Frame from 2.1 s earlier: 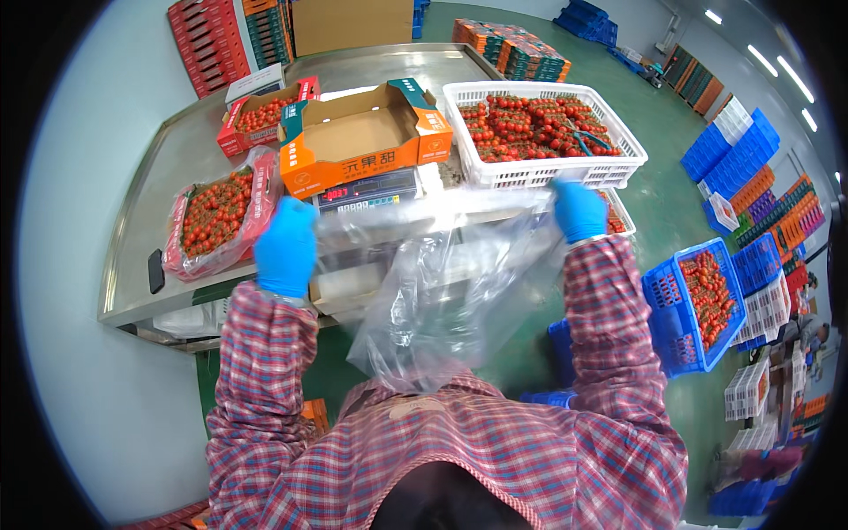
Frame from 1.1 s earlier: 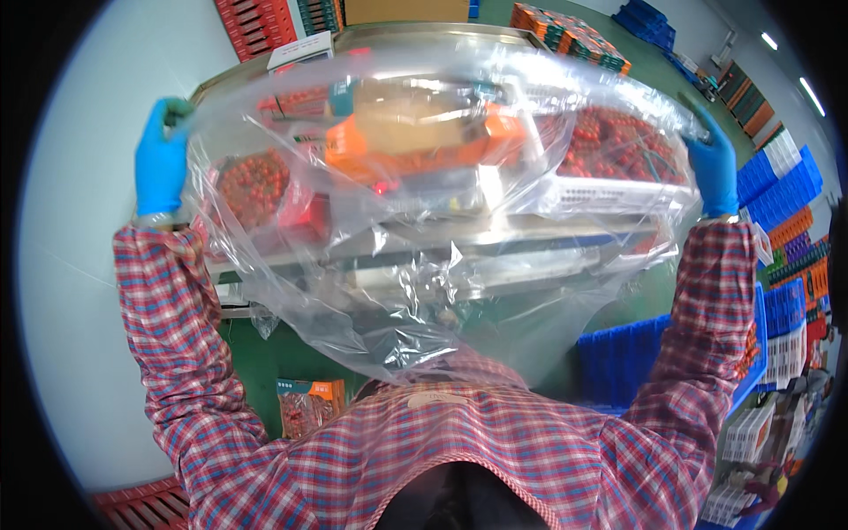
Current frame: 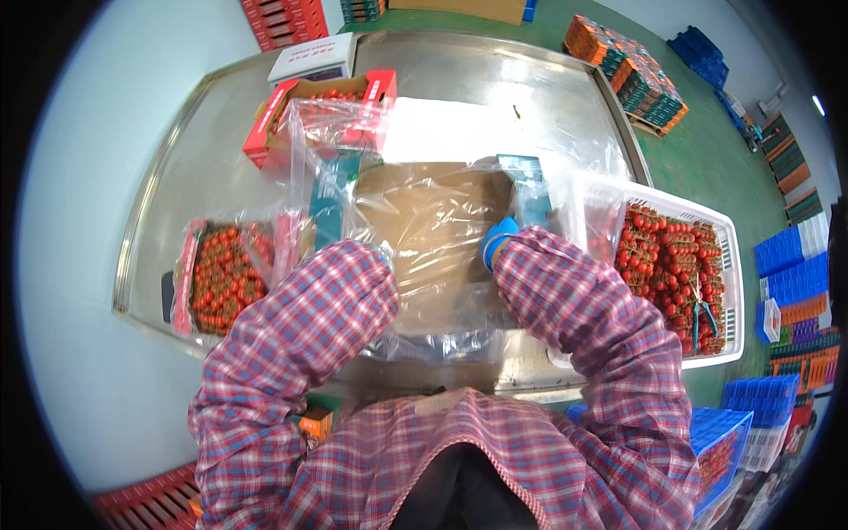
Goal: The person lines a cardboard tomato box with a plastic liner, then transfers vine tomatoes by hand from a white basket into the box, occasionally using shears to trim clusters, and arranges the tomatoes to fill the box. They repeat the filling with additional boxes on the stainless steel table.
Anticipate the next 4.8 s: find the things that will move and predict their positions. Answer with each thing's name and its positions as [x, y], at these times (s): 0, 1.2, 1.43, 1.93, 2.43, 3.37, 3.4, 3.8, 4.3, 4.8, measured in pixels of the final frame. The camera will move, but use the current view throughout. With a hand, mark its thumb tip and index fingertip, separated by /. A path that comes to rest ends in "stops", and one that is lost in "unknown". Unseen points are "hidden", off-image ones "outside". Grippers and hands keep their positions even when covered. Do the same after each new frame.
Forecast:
clear plastic liner: [431, 232] [431, 255] [429, 261] [431, 261] [425, 273] [478, 215] stops
white paper sheet: hidden hidden hidden hidden hidden [388, 381] [388, 398] [363, 398] [435, 237] [423, 234]
left hand: [401, 275]/[400, 250] [316, 343]/[316, 343] [335, 376]/[340, 369] [392, 298]/[386, 264] [401, 338]/[407, 290] [357, 492]/[351, 477] [357, 489]/[348, 470] [298, 368]/[270, 347] [428, 260]/[420, 222] [395, 215]/[382, 190]
right hand: [490, 258]/[491, 251] [552, 350]/[544, 338] [529, 382]/[517, 364] [472, 241]/[471, 232] [485, 354]/[476, 338] [397, 393]/[393, 392] [394, 408]/[388, 408] [456, 363]/[442, 327] [460, 256]/[473, 235] [467, 214]/[474, 209]

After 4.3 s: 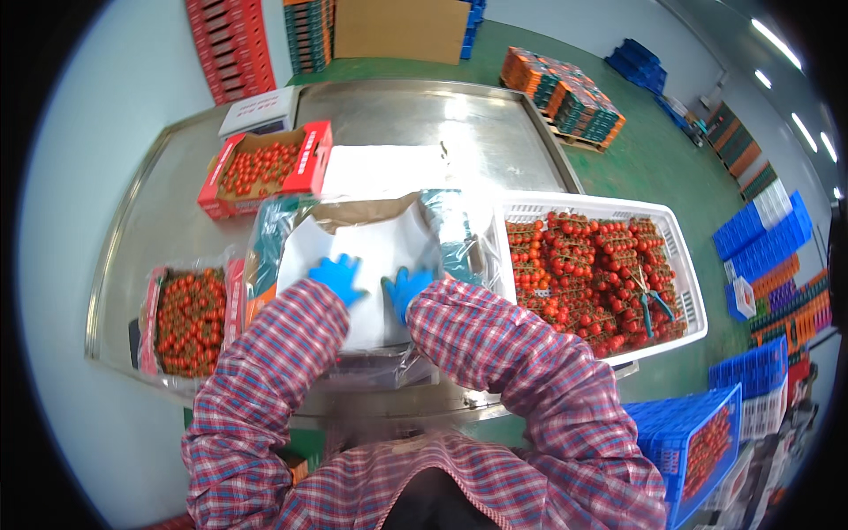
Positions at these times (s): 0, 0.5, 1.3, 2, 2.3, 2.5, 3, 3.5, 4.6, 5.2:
white paper sheet: [368, 272] [361, 272] [357, 259] [357, 269] stops
vine tomato cluster: hidden hidden hidden [629, 255] [634, 271] [623, 278] [578, 301] [553, 301] [399, 234] [399, 234]
vine tomato cluster: hidden hidden hidden [528, 229] [581, 229] [601, 241] [538, 266] [503, 277] [210, 342] hidden
left hand: [364, 295]/[355, 260] [332, 256]/[320, 234] [322, 305]/[330, 253] [521, 228]/[519, 215] [586, 217]/[582, 216] [605, 229]/[600, 219] [541, 257]/[531, 233] [481, 260]/[501, 241] [235, 362]/[225, 344] [207, 329]/[210, 319]
right hand: [391, 286]/[403, 267] [402, 249]/[409, 244] [502, 271]/[492, 262] [637, 264]/[625, 248] [644, 252]/[621, 255] [635, 257]/[610, 259] [583, 295]/[563, 276] [545, 307]/[545, 269] [370, 332]/[356, 300] [540, 294]/[528, 291]

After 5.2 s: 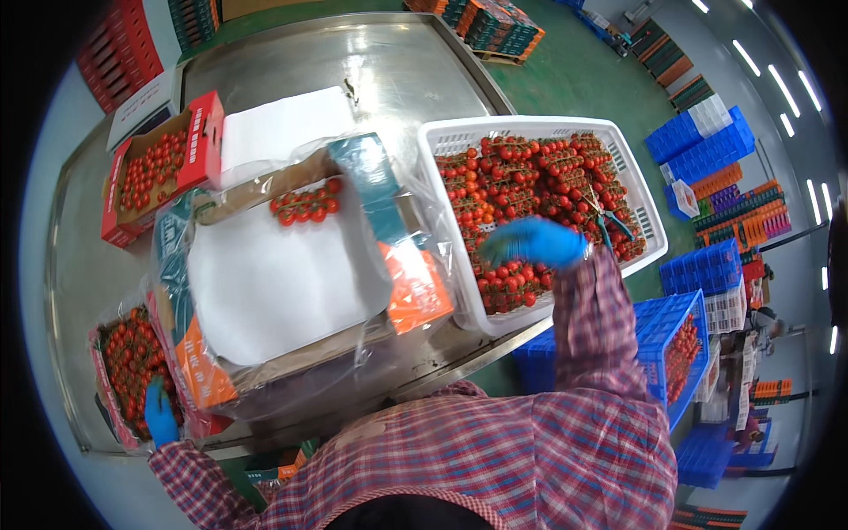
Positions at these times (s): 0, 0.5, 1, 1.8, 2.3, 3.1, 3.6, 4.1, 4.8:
teal-handled shears: [603, 216] [601, 212] [598, 208] [586, 250] [587, 208] hidden hidden hidden hidden
vine tomato cluster: hidden [520, 146] [578, 219] [550, 242] [552, 262] [182, 440] [184, 447] [150, 440] [156, 425]
left hand: [162, 392]/[159, 378] [487, 200]/[490, 157] [584, 221]/[573, 201] [559, 254]/[542, 220] [535, 222]/[548, 221] [177, 438]/[159, 425] [179, 461]/[169, 434] [187, 450]/[175, 443] [158, 437]/[151, 429]
right hand: [501, 258]/[484, 255] [523, 156]/[524, 153] [602, 243]/[607, 199] [602, 271]/[592, 240] [595, 226]/[596, 201] [392, 378]/[366, 348] [190, 457]/[172, 417] [150, 438]/[140, 428] [150, 418]/[148, 417]

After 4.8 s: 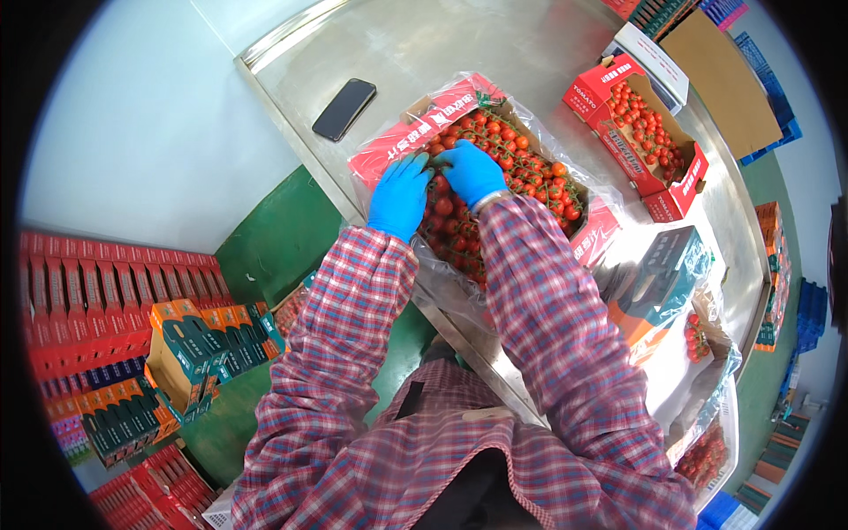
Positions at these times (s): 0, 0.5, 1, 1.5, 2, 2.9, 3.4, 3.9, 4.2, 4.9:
teal-handled shears: hidden hidden hidden [699, 463] [699, 463] [707, 466] [692, 472] [693, 485] stops
vine tomato cluster: hidden hidden hidden hidden [718, 396] [707, 461] [701, 459] [704, 480] [672, 458] [472, 111]
left hand: [424, 184]/[428, 170] [442, 193]/[428, 162] [469, 175]/[457, 140] [418, 120]/[436, 101] [731, 292]/[739, 256] [711, 466]/[713, 449] [703, 465]/[710, 445] [716, 478]/[726, 457] [669, 382]/[689, 354] [445, 99]/[439, 86]
right hand: [447, 168]/[440, 161] [447, 160]/[444, 158] [499, 204]/[496, 184] [668, 401]/[670, 384] [713, 404]/[718, 397] [702, 477]/[714, 468] [688, 487]/[699, 473] [700, 488]/[719, 467] [690, 459]/[686, 416] [477, 116]/[497, 105]

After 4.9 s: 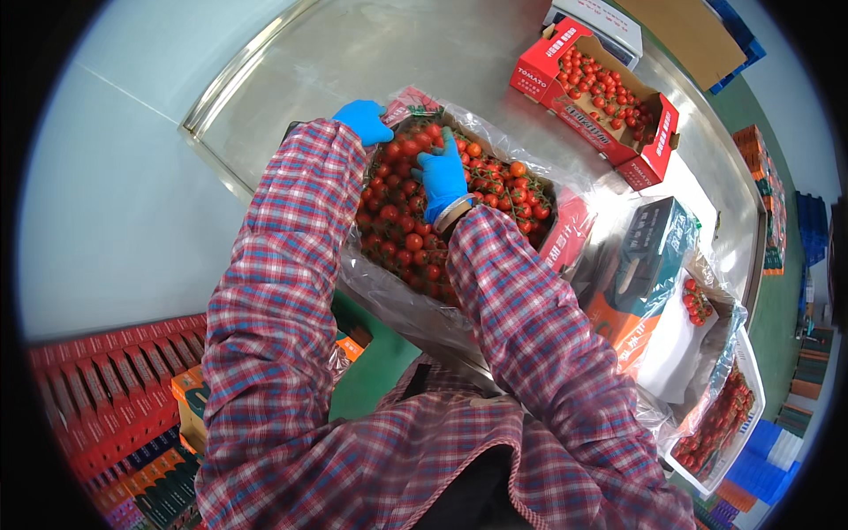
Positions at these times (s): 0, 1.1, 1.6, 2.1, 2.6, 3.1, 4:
vine tomato cluster: hidden [726, 369] [748, 354] [734, 429] [727, 434] [722, 447] [710, 447]
vine tomato cluster: hidden hidden hidden hidden [738, 345] [760, 408] [712, 338]
left hand: [388, 136]/[380, 121] [614, 198]/[617, 166] [751, 358]/[753, 357] [727, 352]/[727, 350] [728, 350]/[731, 348] [767, 398]/[766, 405] [705, 321]/[711, 325]
right hand: [423, 150]/[442, 128] [725, 373]/[727, 363] [750, 357]/[753, 352] [742, 429]/[740, 416] [732, 440]/[734, 418] [727, 451]/[731, 432] [726, 445]/[723, 423]

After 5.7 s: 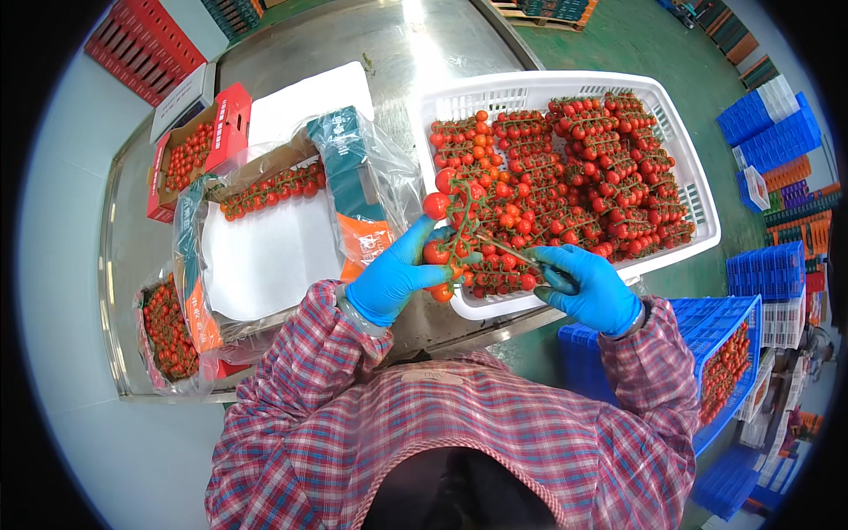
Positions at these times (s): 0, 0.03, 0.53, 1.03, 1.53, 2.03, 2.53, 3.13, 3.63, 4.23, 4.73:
teal-handled shears: [530, 262] [531, 265] [623, 194] [656, 205] stops
vine tomato cluster: [453, 232] [455, 233] [476, 274] [297, 344] [176, 365] [165, 365] hidden hidden hidden hidden hidden
vine tomato cluster: hidden hidden hidden hidden hidden hidden hidden hidden hidden [566, 149] [644, 152]
left hand: [448, 274]/[458, 209] [450, 275]/[457, 210] [476, 274]/[485, 226] [282, 376]/[240, 329] [172, 366]/[156, 355] [167, 363]/[151, 350] [156, 340]/[166, 340] [160, 325]/[147, 317] [196, 293]/[188, 273] [467, 129]/[479, 119] [509, 113]/[513, 105]
right hand: [555, 300]/[546, 261] [548, 300]/[539, 261] [630, 235]/[637, 203] [308, 375]/[299, 326] [170, 368]/[173, 347] [168, 373]/[165, 367] [221, 324]/[226, 313] [222, 338]/[228, 318] [356, 377]/[339, 358] [577, 154]/[571, 136] [669, 146]/[625, 122]

